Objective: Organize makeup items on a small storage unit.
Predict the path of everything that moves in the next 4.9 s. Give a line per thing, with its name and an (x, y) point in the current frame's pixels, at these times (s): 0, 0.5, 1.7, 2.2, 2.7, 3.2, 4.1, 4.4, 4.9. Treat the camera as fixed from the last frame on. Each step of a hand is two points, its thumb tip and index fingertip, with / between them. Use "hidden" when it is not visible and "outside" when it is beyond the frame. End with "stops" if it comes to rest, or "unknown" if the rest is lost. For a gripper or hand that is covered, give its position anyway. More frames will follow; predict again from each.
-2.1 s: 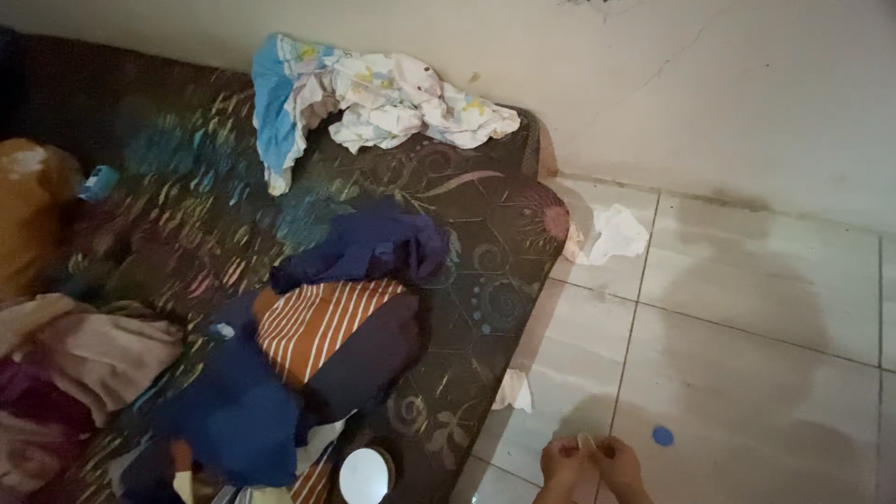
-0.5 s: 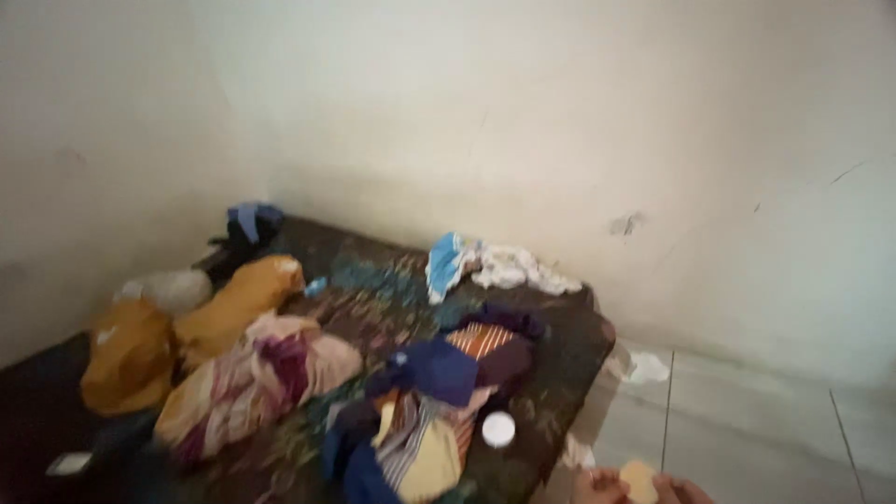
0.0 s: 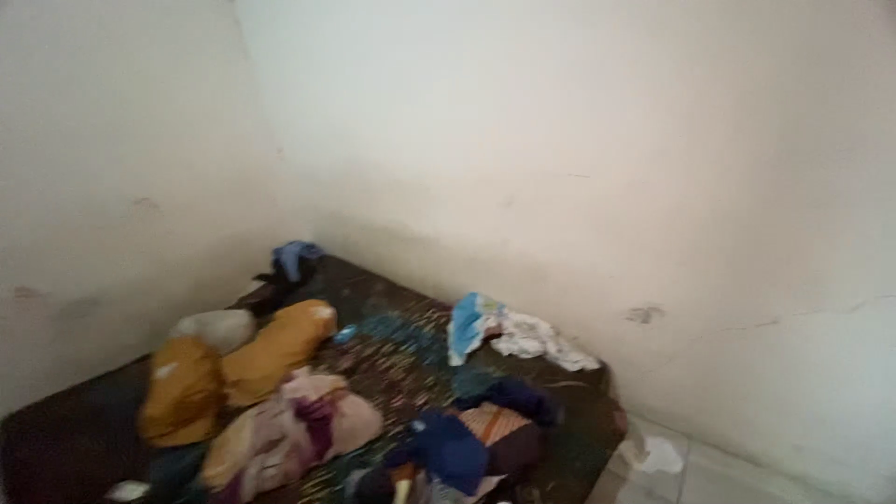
round beige powder puff: outside (491, 434) hidden hidden hidden hidden hidden hidden hidden

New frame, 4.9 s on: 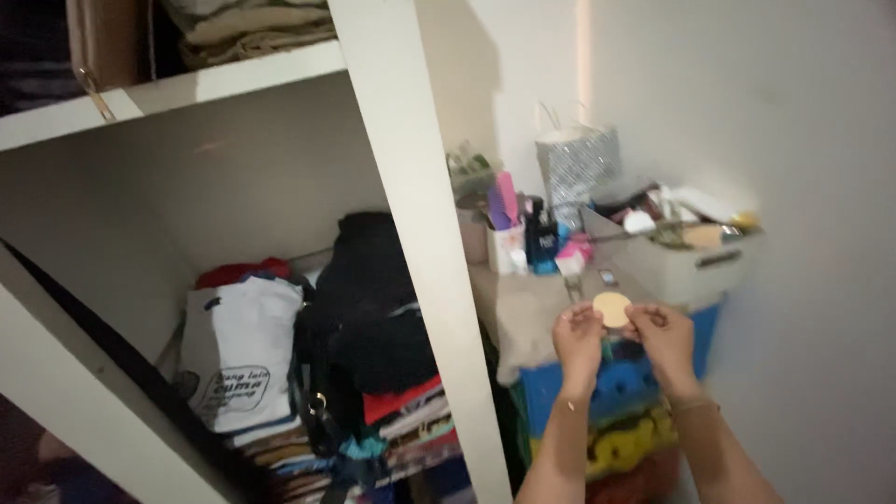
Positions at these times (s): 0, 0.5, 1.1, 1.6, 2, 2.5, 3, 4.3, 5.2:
round beige powder puff: (612, 309) (595, 291) (593, 297) (593, 297) hidden hidden hidden hidden hidden
left hand: (599, 313)/(593, 306) (596, 295)/(585, 290) (573, 298)/(568, 293) (483, 378)/(473, 371) outside outside outside outside outside
right hand: (631, 308)/(629, 310) (607, 285)/(612, 283) (603, 289)/(608, 291) (546, 326)/(541, 310) (412, 471)/(389, 420) outside outside outside outside

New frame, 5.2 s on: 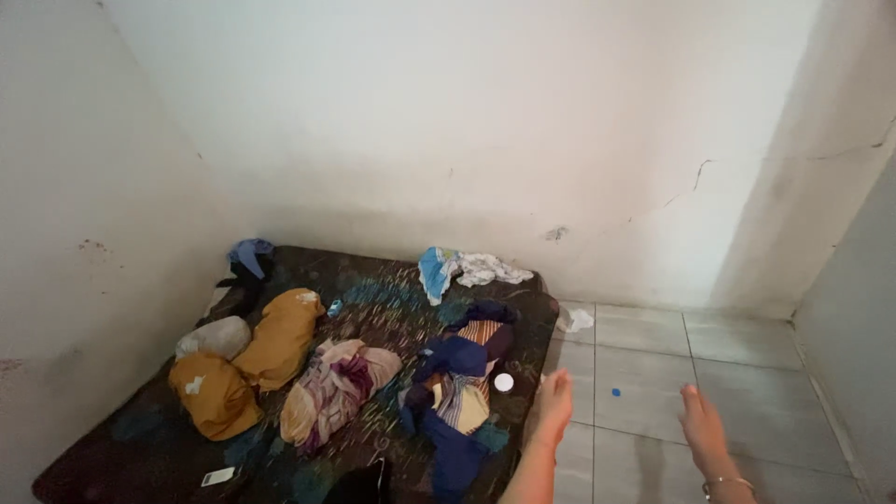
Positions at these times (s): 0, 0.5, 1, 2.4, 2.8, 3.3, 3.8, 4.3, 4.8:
left hand: (568, 377)/(564, 371) (578, 323)/(574, 323) (581, 276)/(578, 278) (550, 363)/(543, 362) (550, 365)/(545, 368) (552, 366)/(552, 373) (549, 378)/(541, 379) (556, 369)/(561, 372) (564, 372)/(564, 376)
right hand: (691, 386)/(684, 389) (689, 314)/(684, 320) (663, 268)/(661, 277) (591, 340)/(592, 341) (572, 347)/(573, 349) (559, 357)/(559, 357) (554, 367)/(550, 366) (553, 379)/(551, 374) (565, 376)/(564, 382)

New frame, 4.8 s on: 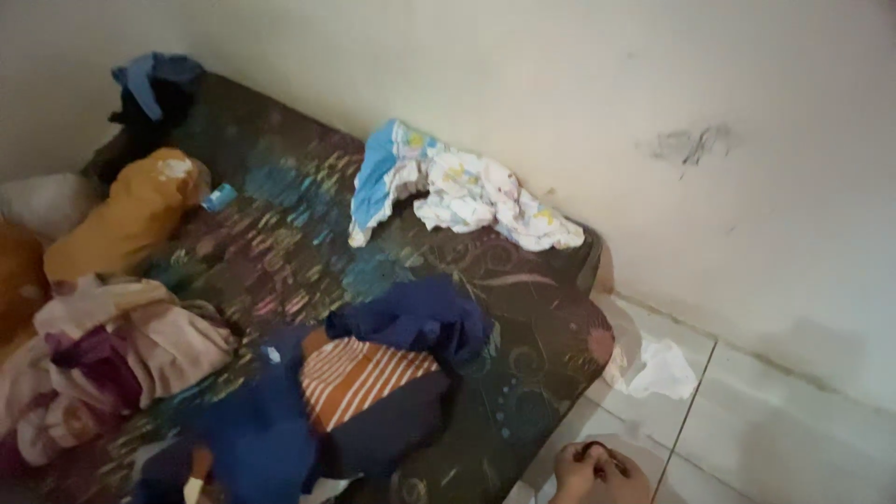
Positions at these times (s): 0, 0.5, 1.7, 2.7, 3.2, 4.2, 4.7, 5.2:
round black compact with pink blush: (589, 452) (593, 392) (645, 463) hidden hidden hidden hidden hidden
left hand: (600, 446)/(598, 451) (587, 382)/(580, 380) unknown

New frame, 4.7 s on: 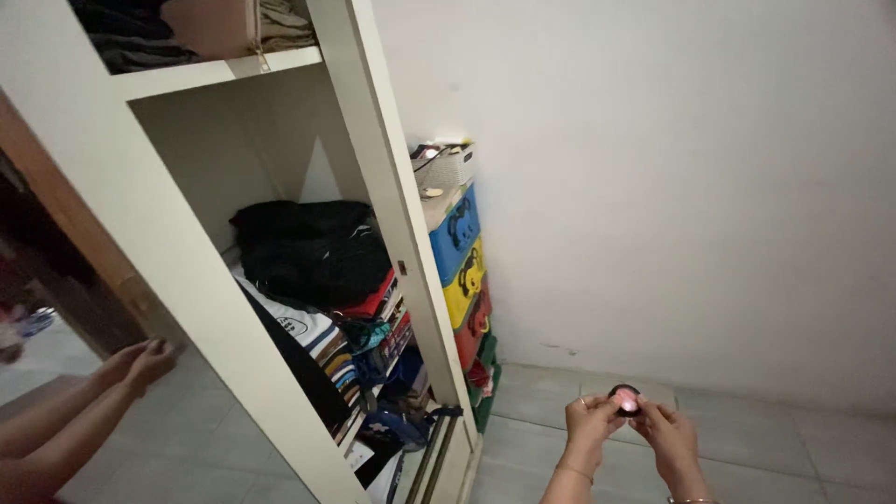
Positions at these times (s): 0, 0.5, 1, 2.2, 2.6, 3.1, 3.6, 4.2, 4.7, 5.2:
round black compact with pink blush: (624, 400) (579, 308) (543, 256) (451, 148) (420, 140) (421, 139) (420, 141) hidden hidden hidden
left hand: (616, 396)/(616, 399) (573, 301)/(572, 304) (537, 253)/(537, 255) (449, 150)/(446, 148) (425, 138)/(416, 138) (425, 144)/(418, 137) (423, 145)/(416, 138) (419, 142)/(414, 141) (423, 177)/(412, 172) (427, 237)/(409, 242)
right hand: (642, 397)/(634, 404) (593, 303)/(587, 311) (553, 253)/(550, 259) (458, 147)/(457, 150) (423, 141)/(423, 138) (421, 138)/(424, 137) (419, 145)/(415, 137) (413, 142)/(414, 135) unknown

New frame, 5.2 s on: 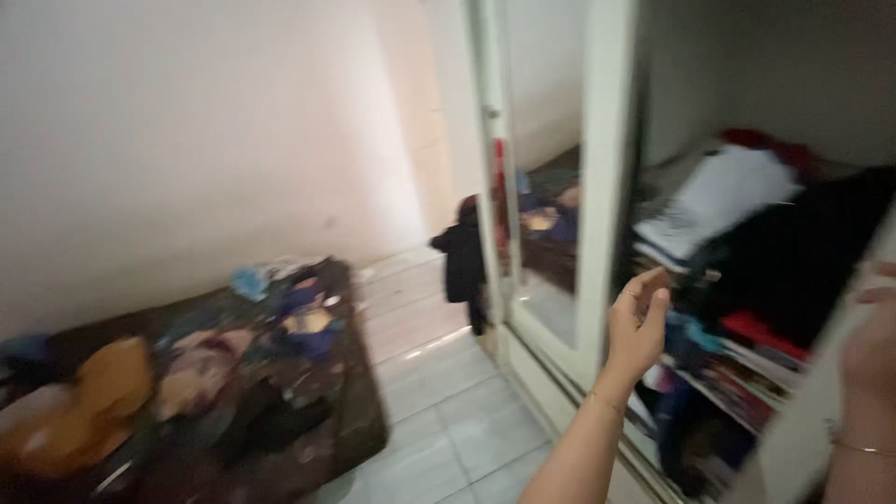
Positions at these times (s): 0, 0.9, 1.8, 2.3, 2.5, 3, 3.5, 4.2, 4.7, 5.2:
left hand: (664, 289)/(663, 271) (394, 337)/(395, 336) (389, 279)/(389, 283) (371, 249)/(371, 254) (365, 241)/(367, 247) (354, 215)/(353, 220) (350, 214)/(350, 220) (345, 219)/(349, 227) (359, 278)/(360, 281) (358, 287)/(357, 290)
right hand: (891, 296)/(861, 299) (464, 326)/(469, 329) (434, 262)/(437, 264) (411, 231)/(414, 234) (407, 226)/(412, 229) (385, 205)/(387, 208) (376, 202)/(377, 204) (371, 207)/(373, 211) (374, 256)/(374, 259) (367, 266)/(367, 266)

